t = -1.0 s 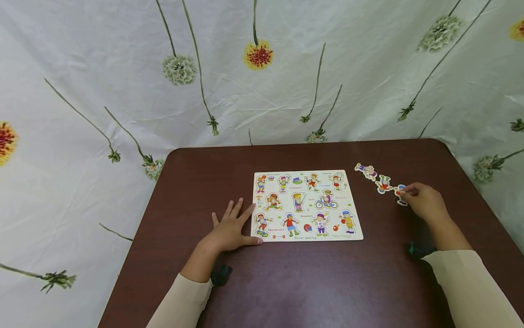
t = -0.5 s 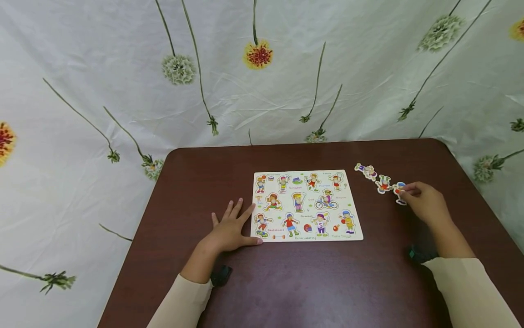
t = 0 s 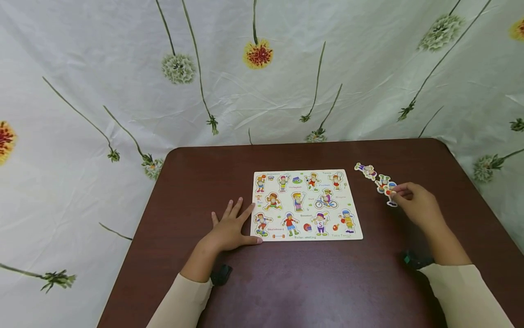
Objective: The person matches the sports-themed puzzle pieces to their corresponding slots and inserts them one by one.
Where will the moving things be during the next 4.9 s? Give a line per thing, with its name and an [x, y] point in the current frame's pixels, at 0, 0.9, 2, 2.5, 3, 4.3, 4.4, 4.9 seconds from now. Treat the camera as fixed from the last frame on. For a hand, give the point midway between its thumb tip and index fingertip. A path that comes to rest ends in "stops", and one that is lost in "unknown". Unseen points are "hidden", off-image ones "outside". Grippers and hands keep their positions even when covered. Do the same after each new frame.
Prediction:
table tennis player puzzle piece with blue cap: [391, 193] [361, 206] [347, 220] stops
right hand: [381, 192] [352, 207] [336, 220] [337, 217] [350, 199] [373, 183] stops

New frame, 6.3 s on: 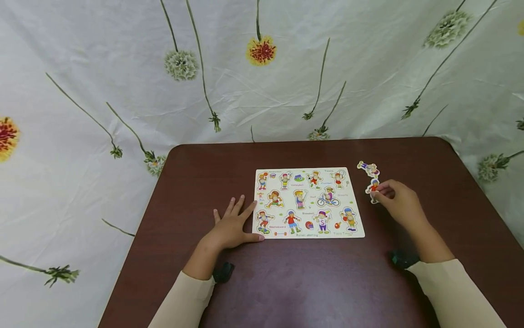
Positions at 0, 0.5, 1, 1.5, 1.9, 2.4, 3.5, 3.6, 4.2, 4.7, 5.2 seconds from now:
roller skater puzzle piece with red shirt: [374, 190] [351, 195] [325, 202] [303, 211] [292, 218] stops
right hand: [364, 192] [342, 198] [315, 206] [294, 215] [284, 221] [280, 223] [280, 206] [280, 202] [291, 187] [308, 176] [336, 164]

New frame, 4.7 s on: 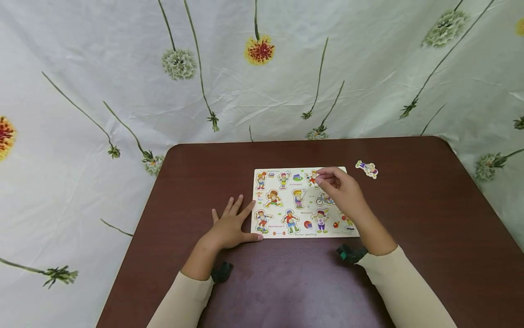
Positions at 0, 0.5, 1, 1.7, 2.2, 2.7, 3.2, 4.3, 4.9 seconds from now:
baseball player puzzle piece with purple pants: [367, 169] [367, 169] [367, 169] [366, 169] [366, 168] [371, 166] [369, 171] [340, 199] [321, 220]
right hand: [306, 176] [334, 163] [353, 162] [358, 166] [358, 167] [362, 166] [361, 167] [329, 199] [313, 219]

